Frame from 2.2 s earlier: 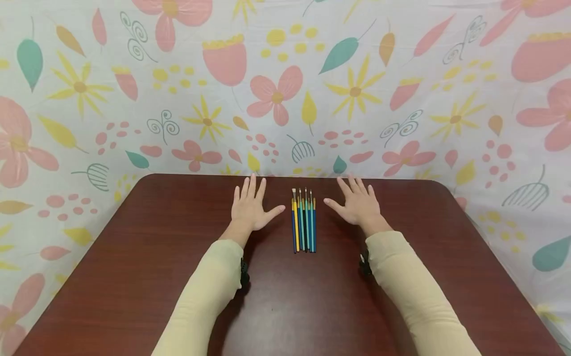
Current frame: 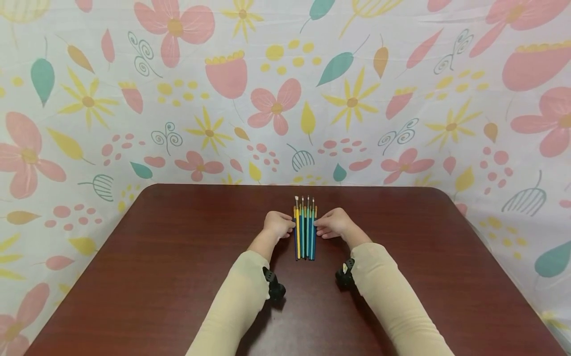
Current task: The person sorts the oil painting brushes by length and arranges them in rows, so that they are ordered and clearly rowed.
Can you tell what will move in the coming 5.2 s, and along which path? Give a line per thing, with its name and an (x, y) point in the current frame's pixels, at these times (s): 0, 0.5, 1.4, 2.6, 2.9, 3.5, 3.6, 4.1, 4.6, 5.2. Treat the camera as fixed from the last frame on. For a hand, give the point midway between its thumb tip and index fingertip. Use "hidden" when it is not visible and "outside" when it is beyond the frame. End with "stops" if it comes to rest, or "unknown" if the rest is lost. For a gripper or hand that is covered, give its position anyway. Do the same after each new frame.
dark blue paintbrush: (295, 233) (296, 233) (295, 233) (285, 227) (283, 226) (271, 219) (267, 216) (247, 211) (230, 206) (225, 203)
left hand: (304, 221) (306, 221) (305, 221) (294, 215) (292, 213) (279, 208) (276, 207) (256, 200) (239, 199) (235, 197)

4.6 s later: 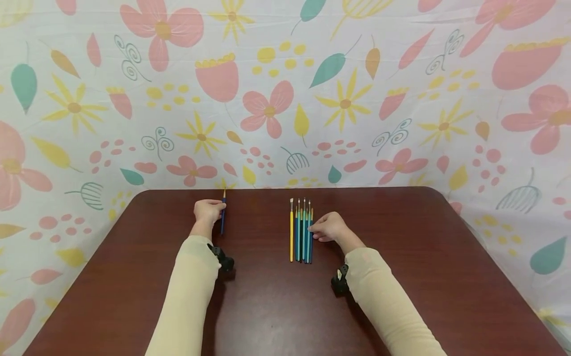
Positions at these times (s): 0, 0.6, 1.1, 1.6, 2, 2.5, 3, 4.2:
dark blue paintbrush: (223, 212) (218, 208) (217, 204) (216, 206) (212, 209) stops
left hand: (233, 203) (229, 201) (228, 201) (227, 200) (233, 200) (250, 205) (268, 207) (298, 213)

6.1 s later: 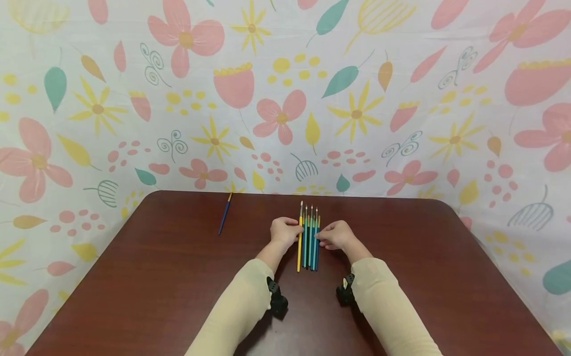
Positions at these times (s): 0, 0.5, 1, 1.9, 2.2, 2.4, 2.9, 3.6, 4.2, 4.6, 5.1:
long yellow paintbrush: (300, 236) (301, 235) (294, 236) (272, 243) (264, 245) (254, 245) (237, 250) (218, 254) (210, 266) (209, 270) (208, 270)
left hand: (311, 226) (311, 221) (303, 220) (283, 216) (273, 217) (265, 217) (248, 219) (230, 223) (227, 237) (226, 241) (226, 242)

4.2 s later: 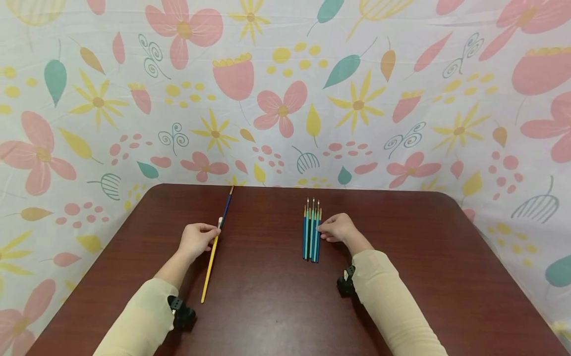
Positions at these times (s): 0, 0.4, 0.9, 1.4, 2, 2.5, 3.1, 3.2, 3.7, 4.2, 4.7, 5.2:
left hand: (228, 230) (228, 234) (228, 235) (228, 234) (228, 234) (227, 234) (234, 226) (238, 225) (259, 223) (279, 222) (294, 221) (308, 218)

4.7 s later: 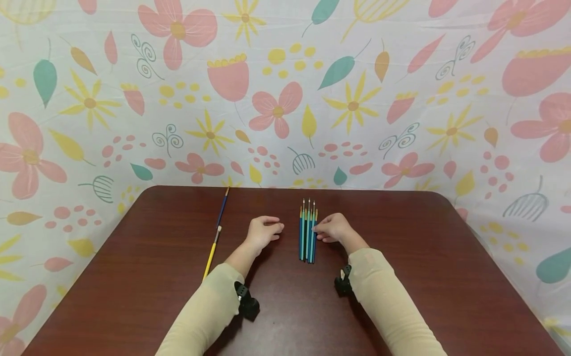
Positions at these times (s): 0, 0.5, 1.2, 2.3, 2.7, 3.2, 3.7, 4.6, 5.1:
dark blue paintbrush: (301, 234) (301, 234) (301, 234) (301, 234) (298, 233) (293, 230) (282, 225) (258, 218) (239, 212)
left hand: (291, 222) (304, 219) (308, 221) (311, 223) (309, 221) (303, 217) (294, 214) (267, 208) (249, 205)

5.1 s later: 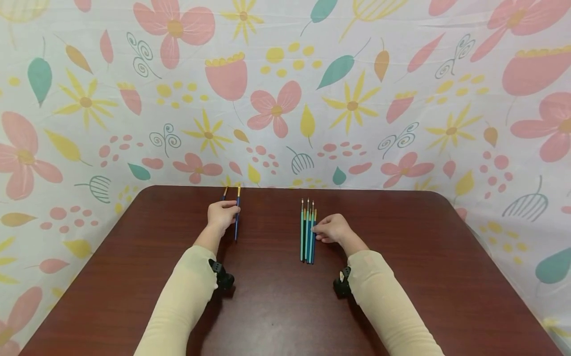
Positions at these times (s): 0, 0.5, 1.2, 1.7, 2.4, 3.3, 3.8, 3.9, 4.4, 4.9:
dark blue paintbrush: (237, 213) (221, 209) (216, 206) stops
left hand: (247, 205) (232, 200) (224, 202) (226, 201) (225, 200) (243, 199) (264, 206) (269, 207) (289, 211) (304, 219)

